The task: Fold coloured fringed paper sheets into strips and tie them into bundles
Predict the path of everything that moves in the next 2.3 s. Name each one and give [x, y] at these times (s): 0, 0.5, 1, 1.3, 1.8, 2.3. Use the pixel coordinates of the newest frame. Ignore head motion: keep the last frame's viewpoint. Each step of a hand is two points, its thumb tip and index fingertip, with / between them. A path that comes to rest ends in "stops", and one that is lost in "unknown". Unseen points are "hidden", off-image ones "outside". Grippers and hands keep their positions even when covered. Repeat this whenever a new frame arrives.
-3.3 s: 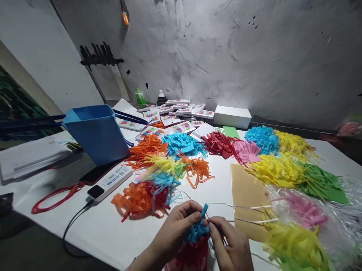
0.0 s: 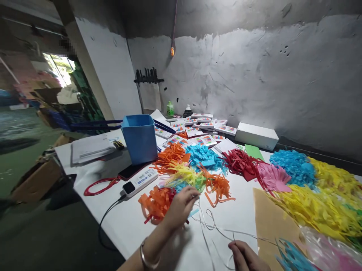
orange fringed paper strip: [217, 187] [220, 187] [242, 215] [239, 249] [238, 267] outside
thin white string: hidden hidden [263, 235] [264, 238] [257, 238] [248, 238]
left hand: [199, 196]/[203, 198] [222, 182]/[222, 177] [239, 233]/[233, 241] [231, 257]/outside [239, 258]/[245, 264] [242, 262]/[245, 263]

